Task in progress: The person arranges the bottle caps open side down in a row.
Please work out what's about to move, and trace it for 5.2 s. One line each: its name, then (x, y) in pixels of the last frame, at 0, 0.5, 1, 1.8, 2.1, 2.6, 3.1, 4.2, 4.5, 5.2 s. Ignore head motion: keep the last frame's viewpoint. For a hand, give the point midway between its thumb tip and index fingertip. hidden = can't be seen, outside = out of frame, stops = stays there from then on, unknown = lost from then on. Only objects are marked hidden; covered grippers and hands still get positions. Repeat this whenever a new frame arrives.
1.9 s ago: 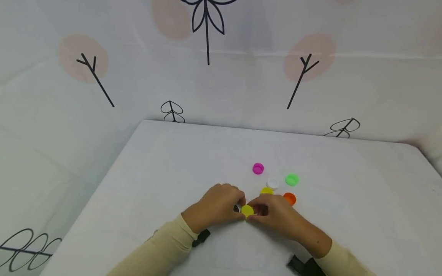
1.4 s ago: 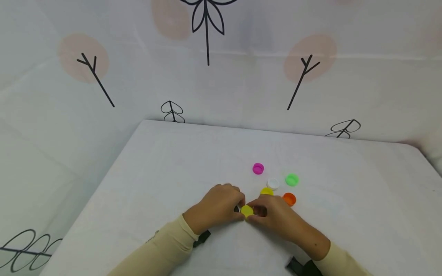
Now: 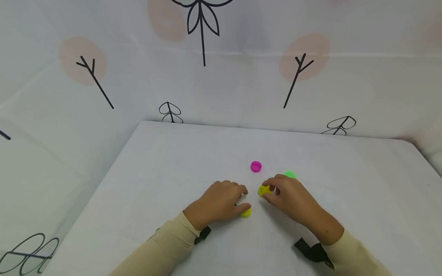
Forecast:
yellow bottle cap: (264, 191) (265, 190) (264, 193) (265, 188) (264, 187) (263, 185) (262, 176) (261, 175) (262, 176) (261, 195)
left hand: (254, 202) (263, 196) (264, 198) (265, 193) (264, 191) (266, 188) (266, 179) (267, 178) (267, 180) (265, 198)
right hand: (269, 194) (272, 193) (272, 196) (273, 191) (271, 190) (270, 186) (272, 179) (269, 179) (269, 181) (269, 200)

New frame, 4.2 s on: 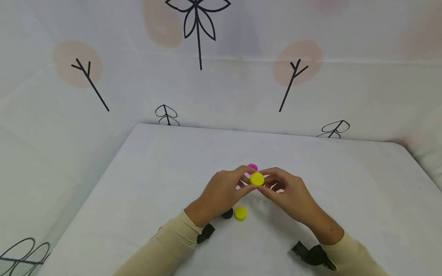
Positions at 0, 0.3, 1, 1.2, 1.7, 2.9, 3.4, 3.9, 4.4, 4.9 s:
yellow bottle cap: (257, 179) (257, 180) (257, 198) (256, 204) (256, 212) (255, 215) stops
left hand: (263, 182) (262, 184) (260, 202) (259, 207) (258, 214) (258, 217) (258, 217) (257, 216) (250, 190) (250, 172)
right hand: (264, 183) (265, 185) (264, 204) (265, 209) (263, 217) (263, 219) (263, 218) (263, 219) (267, 197) (264, 172)

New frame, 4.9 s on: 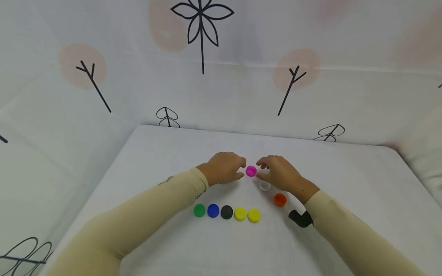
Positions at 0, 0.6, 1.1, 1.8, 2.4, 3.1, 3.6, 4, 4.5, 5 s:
magenta bottle cap: (251, 171) (251, 171) (251, 170) (251, 163) (252, 161) (253, 161) (255, 159) (255, 158) (263, 165) (271, 186)
left hand: (250, 173) (252, 172) (251, 174) (255, 166) (256, 165) (257, 165) (260, 161) (260, 160) (269, 168) (276, 189)
right hand: (263, 173) (259, 173) (258, 174) (257, 166) (260, 164) (261, 163) (262, 158) (262, 161) (271, 169) (278, 190)

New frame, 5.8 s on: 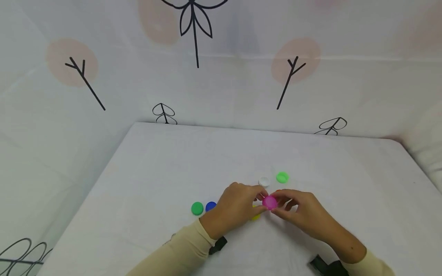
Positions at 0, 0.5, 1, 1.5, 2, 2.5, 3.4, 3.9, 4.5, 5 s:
magenta bottle cap: (270, 202) (269, 210) (269, 213) stops
left hand: (274, 205) (273, 210) (272, 214) (271, 215) (271, 215) (274, 210) (283, 204) (284, 206) (284, 195) (281, 192)
right hand: (276, 207) (275, 215) (275, 217) (274, 218) (274, 218) (282, 207) (287, 202) (287, 201) (288, 194) (287, 190)

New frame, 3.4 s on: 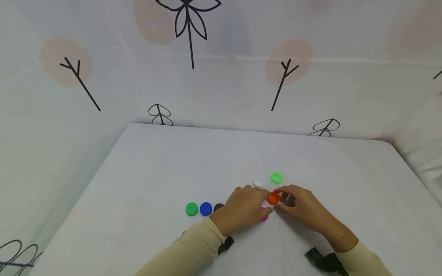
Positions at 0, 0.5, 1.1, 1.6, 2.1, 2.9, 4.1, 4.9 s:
orange bottle cap: (274, 198) (272, 198) (273, 191) (272, 189) (272, 186) (274, 185) (278, 197) (275, 210)
left hand: (277, 204) (277, 205) (277, 195) (275, 191) (275, 189) (280, 187) (283, 200) (280, 210)
right hand: (281, 201) (281, 201) (281, 194) (280, 190) (281, 189) (284, 187) (285, 202) (282, 214)

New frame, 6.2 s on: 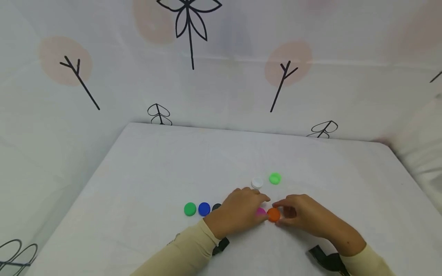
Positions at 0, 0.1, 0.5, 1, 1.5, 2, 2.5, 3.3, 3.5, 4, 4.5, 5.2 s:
white bottle cap with blue logo: (257, 183) (257, 183) (257, 183) (256, 182) (257, 182) (258, 180) (262, 173) (262, 170) (262, 171) (261, 172) (266, 176) (286, 197)
left hand: (275, 209) (270, 203) (253, 187) (257, 181) (259, 182) (261, 181) (266, 175) (267, 174) (267, 174) (266, 172) (269, 178) (289, 198)
right hand: (280, 217) (280, 213) (276, 191) (267, 187) (265, 186) (267, 183) (269, 178) (268, 170) (269, 170) (267, 175) (271, 180) (291, 201)

